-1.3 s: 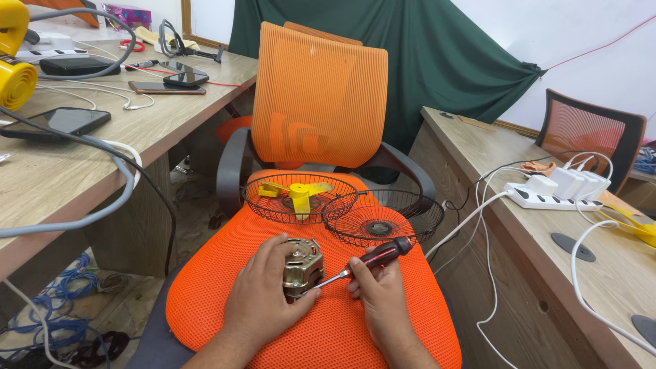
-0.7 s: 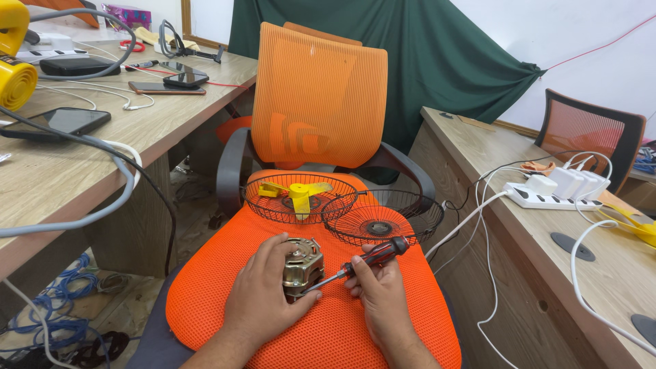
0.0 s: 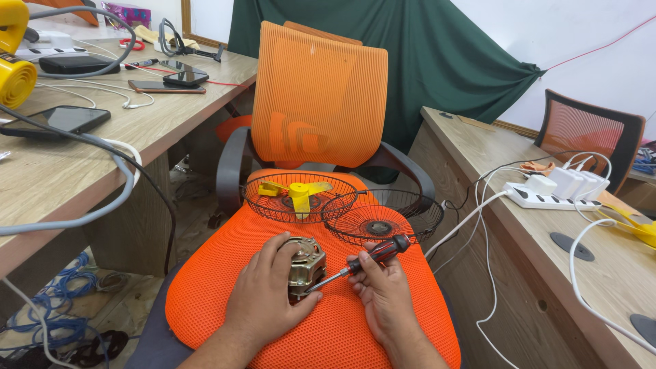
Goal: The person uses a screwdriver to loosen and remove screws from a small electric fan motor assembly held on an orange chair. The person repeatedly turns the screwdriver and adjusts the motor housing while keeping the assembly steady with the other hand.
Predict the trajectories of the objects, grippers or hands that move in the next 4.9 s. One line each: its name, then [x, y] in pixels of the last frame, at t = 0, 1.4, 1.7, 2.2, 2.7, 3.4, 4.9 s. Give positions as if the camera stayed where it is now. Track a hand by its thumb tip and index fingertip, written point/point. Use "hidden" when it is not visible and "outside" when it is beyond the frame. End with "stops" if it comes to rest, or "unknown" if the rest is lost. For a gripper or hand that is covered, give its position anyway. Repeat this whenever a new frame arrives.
red and black screwdriver: [358, 264] [350, 247] [375, 226] [350, 241] [344, 237] [349, 238] [341, 236]
left hand: [317, 298]/[297, 241] [313, 287]/[294, 241] [312, 288]/[294, 242] [314, 283]/[293, 242] [310, 284]/[293, 242] stops
right hand: [366, 255]/[368, 247] [348, 242]/[357, 224] [381, 220]/[385, 203] [345, 240]/[351, 221] [336, 245]/[346, 223] [334, 233]/[344, 224] [328, 240]/[331, 233]

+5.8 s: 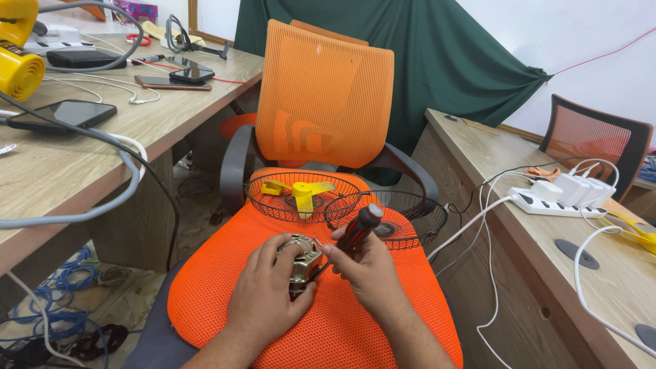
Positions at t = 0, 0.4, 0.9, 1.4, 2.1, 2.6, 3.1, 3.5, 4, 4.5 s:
red and black screwdriver: [346, 244] [343, 240] [347, 238] [362, 250] [369, 256] [369, 257] [369, 258] [361, 253] [364, 249] [367, 257]
left hand: [311, 287]/[299, 244] [311, 286]/[298, 243] [310, 285]/[298, 242] [310, 285]/[311, 249] [310, 282]/[310, 243] stops
right hand: [326, 247]/[334, 239] [330, 250]/[335, 234] [334, 242]/[339, 231] [353, 247]/[359, 237] [356, 251]/[357, 246] [355, 248]/[353, 262] [354, 251]/[355, 256] [340, 257]/[349, 240] [357, 258]/[359, 241] [363, 259]/[362, 245]

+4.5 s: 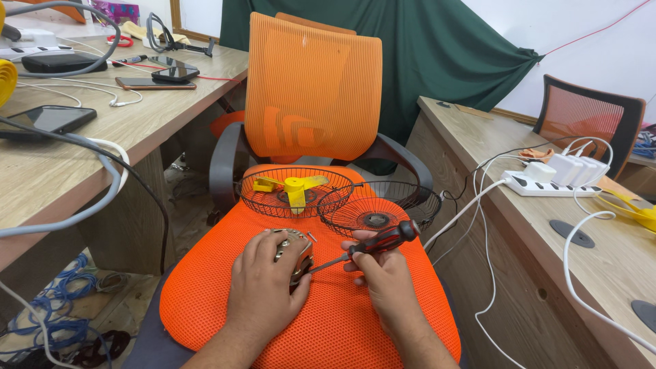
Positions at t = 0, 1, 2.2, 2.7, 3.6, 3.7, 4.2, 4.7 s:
right hand: [359, 251]/[357, 237] [358, 247]/[363, 230] [359, 245]/[371, 235] [360, 247]/[370, 230] [364, 256]/[373, 237] [359, 252]/[369, 245] [352, 255]/[357, 231] [364, 241]/[368, 235]

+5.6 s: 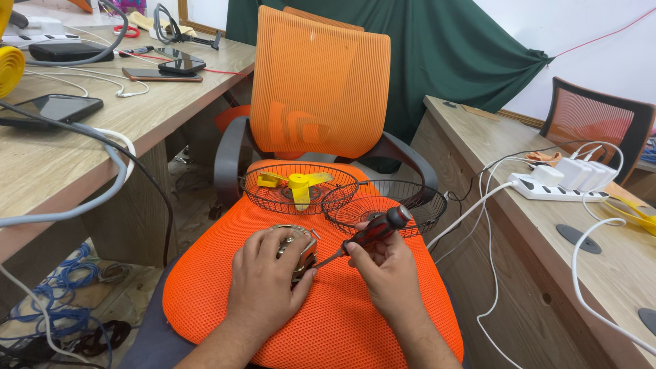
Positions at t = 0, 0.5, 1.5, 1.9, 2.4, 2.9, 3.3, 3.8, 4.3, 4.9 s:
right hand: [352, 245]/[359, 228] [353, 243]/[360, 222] [371, 245]/[368, 225] [366, 235]/[368, 234] [353, 241]/[354, 238] [356, 237]/[359, 230] [384, 234]/[376, 225] [378, 238]/[377, 235] [371, 237]/[377, 235] [372, 238]/[377, 232]

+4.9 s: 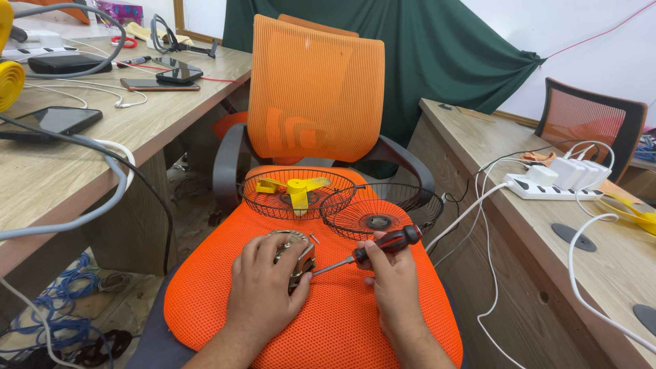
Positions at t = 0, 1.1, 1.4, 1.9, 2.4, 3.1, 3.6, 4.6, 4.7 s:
left hand: [306, 277]/[303, 242] [306, 277]/[297, 244] [306, 277]/[297, 244] [307, 277]/[299, 242] [306, 277]/[297, 245] [308, 273]/[295, 241] [297, 273]/[307, 251] [294, 263]/[282, 238] [293, 260]/[281, 238]
right hand: [370, 241]/[375, 235] [369, 248]/[377, 235] [346, 250]/[355, 232] [353, 247]/[363, 229] [363, 247]/[367, 228] [357, 252]/[356, 232] [359, 249]/[359, 230] [364, 248]/[367, 243] [361, 250]/[368, 241]

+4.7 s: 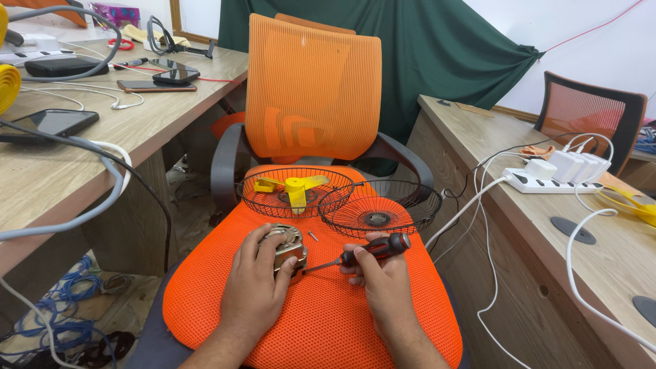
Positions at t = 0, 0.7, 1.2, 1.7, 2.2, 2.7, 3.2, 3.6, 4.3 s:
red and black screwdriver: [355, 256] [383, 253] [367, 249] [367, 247] [374, 240] [366, 236] [367, 235] [363, 235] [357, 227]
left hand: [292, 258]/[280, 236] [311, 270]/[283, 242] [303, 268]/[303, 252] [308, 278]/[304, 261] [307, 275]/[305, 262] [306, 274]/[297, 257] [307, 273]/[300, 252] [306, 274]/[300, 254] [308, 282]/[293, 231]
right hand: [361, 247]/[367, 238] [402, 231]/[400, 236] [377, 232]/[380, 228] [377, 231]/[380, 225] [387, 224]/[393, 218] [373, 221]/[381, 211] [375, 221]/[381, 210] [369, 224]/[375, 212] [358, 216]/[366, 211]

